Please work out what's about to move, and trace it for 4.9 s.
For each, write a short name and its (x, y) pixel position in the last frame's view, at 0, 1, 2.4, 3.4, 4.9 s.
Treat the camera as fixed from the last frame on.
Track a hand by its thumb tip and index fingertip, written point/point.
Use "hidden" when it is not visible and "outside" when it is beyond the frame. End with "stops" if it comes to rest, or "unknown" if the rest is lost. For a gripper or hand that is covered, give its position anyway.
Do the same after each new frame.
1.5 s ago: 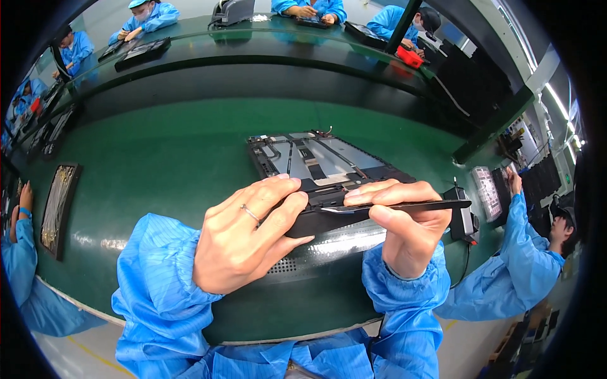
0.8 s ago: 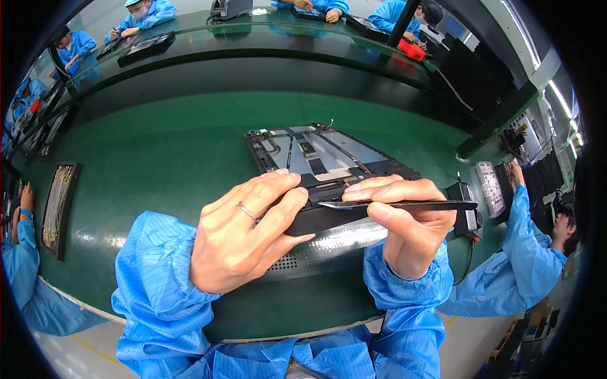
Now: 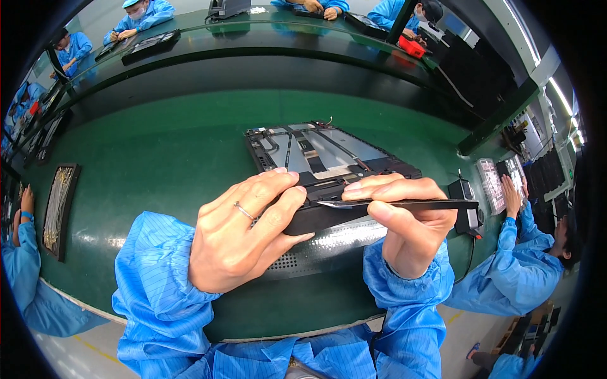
black tweezers: (400, 205) (400, 203) (414, 135) (339, 237) (377, 194)
open tablet assembly in black tray: (329, 171) (330, 168) (326, 162) (305, 182) (315, 184)
left hand: (293, 233)/(297, 191) (294, 220)/(310, 205) (266, 196)/(274, 167) (270, 220)/(271, 213) (268, 224)/(270, 190)
right hand: (374, 210)/(376, 196) (371, 209)/(376, 192) (417, 133)/(412, 129) (320, 247)/(318, 241) (363, 192)/(360, 186)

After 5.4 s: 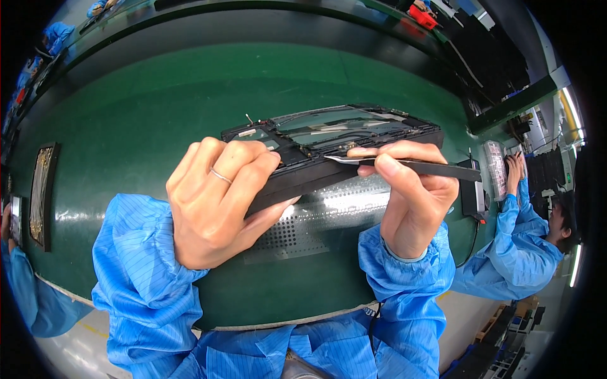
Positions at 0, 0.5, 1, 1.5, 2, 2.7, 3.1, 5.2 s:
black tweezers: (406, 166) (404, 166) (411, 171) (406, 168) (427, 186) (405, 176) (400, 178) (392, 165)
open tablet assembly in black tray: (329, 148) (334, 148) (369, 167) (412, 152) (312, 60) (270, 21) (261, 23) (185, 36)
left hand: (267, 198)/(272, 157) (266, 197)/(271, 156) (266, 197)/(277, 157) (258, 196)/(274, 158) (206, 115)/(220, 80) (282, 66)/(273, 54) (261, 79)/(246, 77) unknown

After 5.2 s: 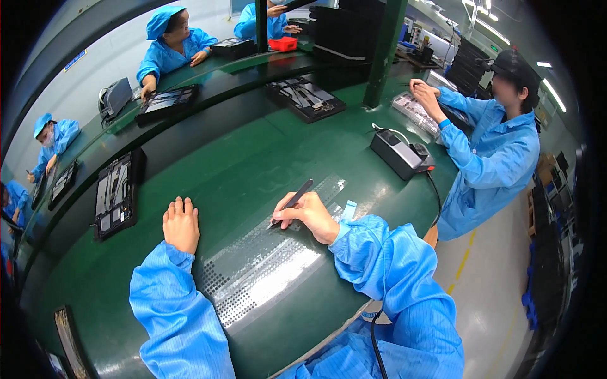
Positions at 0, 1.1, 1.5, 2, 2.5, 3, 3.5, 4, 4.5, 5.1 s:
black tweezers: (292, 203) (299, 203) (316, 194) (322, 188) (316, 192) (321, 189) (324, 186) (326, 185) (331, 183) (339, 177)
right hand: (277, 214)/(278, 213) (286, 213)/(285, 210) (305, 201)/(303, 200) (313, 193)/(311, 192) (306, 198)/(305, 197) (309, 197)/(308, 196) (312, 195)/(311, 193) (315, 194)/(314, 193) (320, 190)/(319, 189) (329, 185)/(327, 184)

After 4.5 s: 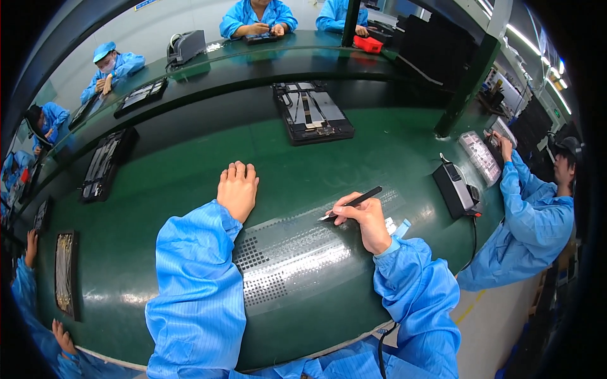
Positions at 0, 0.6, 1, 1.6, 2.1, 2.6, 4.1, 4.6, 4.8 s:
black tweezers: (352, 204) (364, 200) (372, 198) (387, 193) (398, 189) (407, 187) (435, 180) (427, 196) (413, 193)
left hand: (255, 181)/(249, 165) (266, 177)/(260, 161) (273, 176)/(268, 160) (291, 171)/(285, 157) (304, 167)/(298, 153) (315, 165)/(309, 150) (338, 163)/(343, 144) (361, 234)/(369, 215) (364, 242)/(372, 219)
right hand: (338, 208)/(337, 206) (349, 205)/(349, 203) (358, 202)/(357, 200) (377, 196)/(374, 196) (388, 193)/(386, 191) (398, 190)/(395, 188) (423, 185)/(422, 180) (416, 202)/(414, 195) (401, 202)/(400, 195)

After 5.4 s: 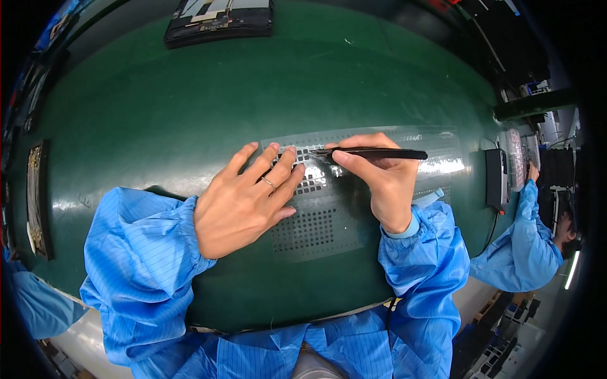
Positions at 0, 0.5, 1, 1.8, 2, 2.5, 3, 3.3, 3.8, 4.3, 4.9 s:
black tweezers: (372, 153) (372, 150) (372, 152) (426, 139) (447, 139) (419, 28) (369, 4) (390, 5) (537, 147) (540, 257) (537, 273)
open tablet assembly in black tray: (221, 14) (221, 14) (221, 14) (172, 13) (180, 13) outside outside outside (425, 73) (508, 201) (509, 222)
left hand: (282, 212)/(297, 172) (283, 215)/(302, 171) (283, 216)/(303, 171) (127, 40)/(114, 34) (140, 40)/(134, 31) (248, 16)/(231, 1) (255, 42)/(247, 4) (264, 40)/outside (334, 139)/(387, 59) (366, 227)/(428, 195) (365, 238)/(428, 206)
right hand: (340, 156)/(340, 147) (342, 152)/(343, 145) (343, 153)/(342, 144) (405, 140)/(407, 133) (432, 137)/(432, 132) (402, 23)/(397, 22) outside (381, 0)/outside (542, 151)/(542, 145) (519, 259)/(538, 245) (513, 268)/(535, 256)

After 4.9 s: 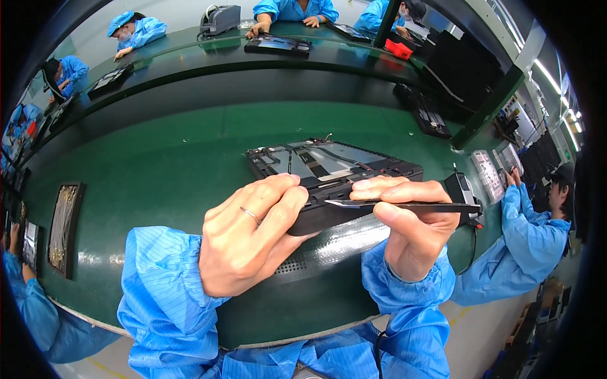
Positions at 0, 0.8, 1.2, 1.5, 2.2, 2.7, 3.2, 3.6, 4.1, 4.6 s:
black tweezers: (405, 207) (410, 204) (424, 186) (435, 172) (436, 147) (359, 245) (373, 239) (385, 220) (398, 179) (398, 179)
open tablet assembly in black tray: (330, 180) (342, 177) (329, 174) (345, 176) (329, 184) (322, 196) (337, 188) (347, 179) (343, 169) (343, 167)
left hand: (297, 226)/(298, 189) (300, 224)/(321, 200) (347, 235)/(368, 194) (266, 184)/(267, 157) (283, 221)/(288, 208) (297, 246)/(297, 238) (312, 241)/(312, 230) (314, 227)/(317, 213) (300, 218)/(305, 183) (302, 219)/(304, 184)
right hand: (377, 210)/(385, 195) (381, 213)/(388, 194) (399, 166)/(414, 150) (419, 146)/(427, 136) (433, 141)/(427, 137) (338, 259)/(336, 252) (353, 252)/(350, 247) (375, 228)/(373, 225) (384, 183)/(385, 172) (380, 183)/(381, 173)

